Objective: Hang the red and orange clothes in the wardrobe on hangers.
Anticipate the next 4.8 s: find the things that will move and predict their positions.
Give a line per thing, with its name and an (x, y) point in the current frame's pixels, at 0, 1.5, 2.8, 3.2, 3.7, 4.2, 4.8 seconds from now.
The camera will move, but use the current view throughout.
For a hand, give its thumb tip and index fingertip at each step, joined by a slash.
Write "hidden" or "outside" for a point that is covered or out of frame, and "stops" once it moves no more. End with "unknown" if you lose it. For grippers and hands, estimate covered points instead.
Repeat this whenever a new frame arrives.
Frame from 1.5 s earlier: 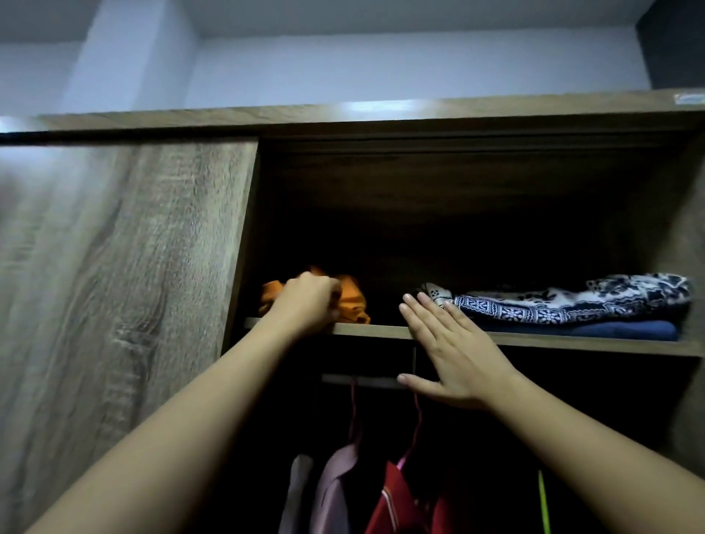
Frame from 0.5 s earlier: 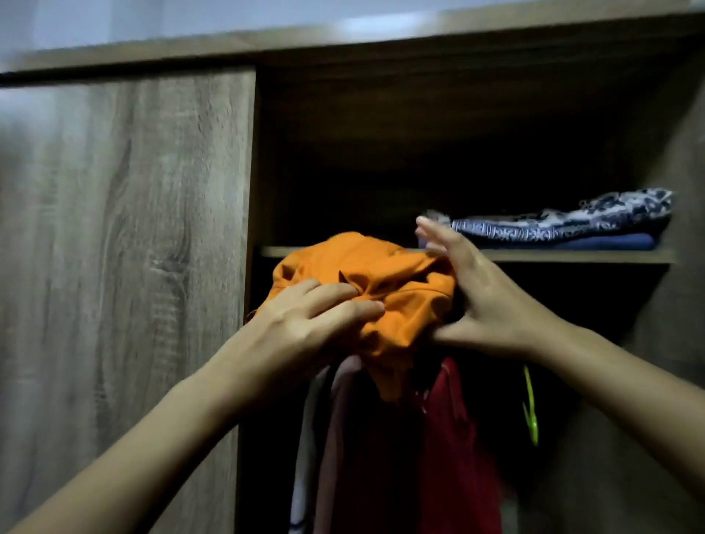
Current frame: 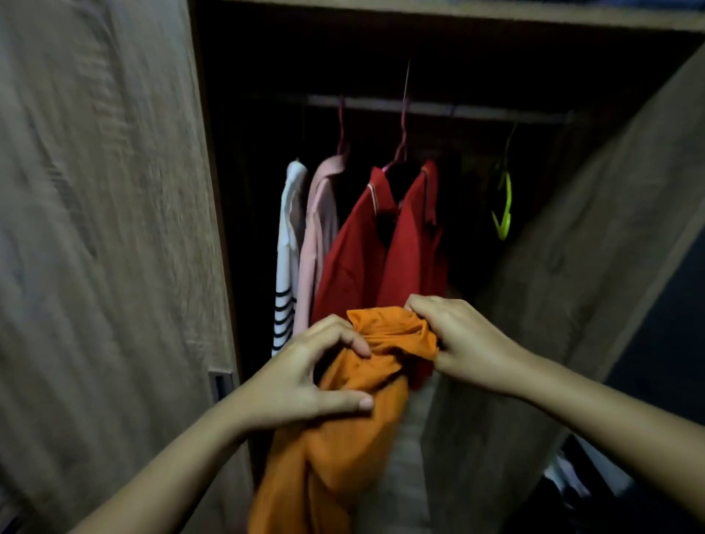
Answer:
orange T-shirt: (347, 424) (373, 424) (570, 410) (563, 389) (544, 378) (530, 378) (480, 396)
lime green plastic hanger: (504, 204) (504, 204) (504, 204) (522, 184) (528, 172) (416, 207) (432, 282)
left hand: (371, 395)/(370, 360) (359, 273)/(355, 270) (496, 237)/(491, 231) (560, 187)/(522, 189) (540, 176)/(522, 176) (347, 237)/(346, 226) (335, 278)/(343, 268)
right hand: (417, 347)/(405, 335) (428, 353)/(420, 365) (596, 272)/(580, 242) (588, 282)/(573, 239) (586, 278)/(574, 236) (584, 283)/(570, 229) (495, 281)/(466, 228)

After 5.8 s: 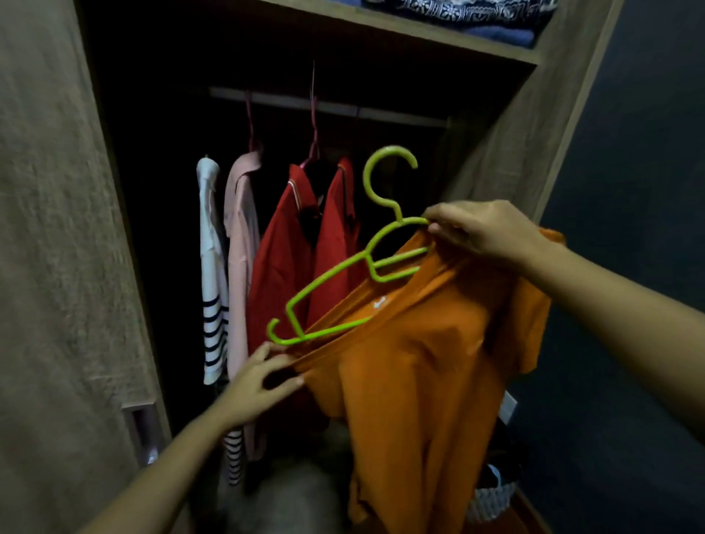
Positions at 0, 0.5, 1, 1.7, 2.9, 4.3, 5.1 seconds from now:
orange T-shirt: (430, 380) (355, 423) (298, 407) (288, 389) (425, 295) (382, 308) (382, 308)
lime green plastic hanger: (391, 259) (368, 290) (333, 265) (309, 243) (422, 169) (403, 148) hidden
wood-grain sliding wardrobe door: (61, 286) (61, 286) (61, 286) (61, 286) (61, 286) (61, 286) outside
left hand: (310, 388)/(307, 374) (285, 312)/(281, 276) (224, 277)/(234, 278) (210, 247)/(211, 242) (353, 197)/(332, 178) (245, 191)/(232, 155) (97, 238)/(87, 186)
right hand: (435, 224)/(423, 212) (407, 275)/(393, 270) (411, 262)/(401, 284) (423, 273)/(409, 295) (403, 206)/(411, 182) (250, 318)/(248, 280) (152, 464)/(143, 449)

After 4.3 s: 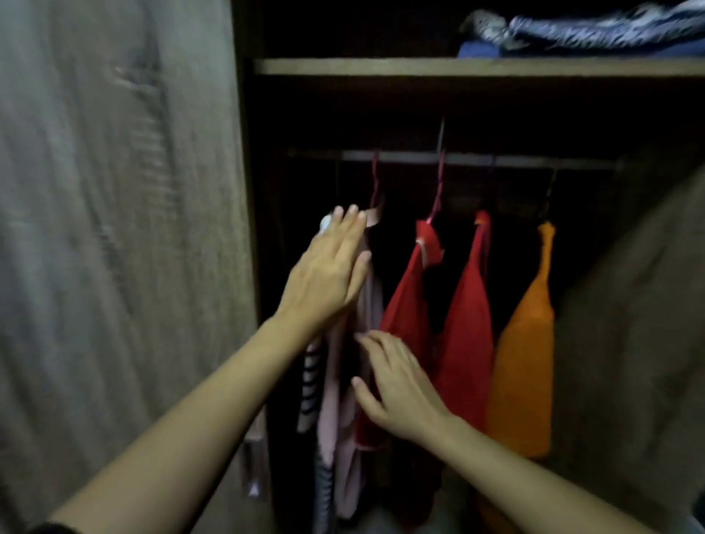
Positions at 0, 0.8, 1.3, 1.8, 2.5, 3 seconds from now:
wood-grain sliding wardrobe door: (121, 264) (87, 330) (167, 329) (320, 325) (440, 339) (476, 353)
left hand: (356, 255)/(349, 220) (233, 292)/(233, 248) (322, 328)/(335, 288) (446, 415)/(471, 376) (581, 436)/(614, 394) (613, 444)/(649, 400)
right hand: (348, 384)/(352, 341) (249, 502)/(246, 482) outside/(352, 523) outside/(465, 519) outside/(574, 533) outside

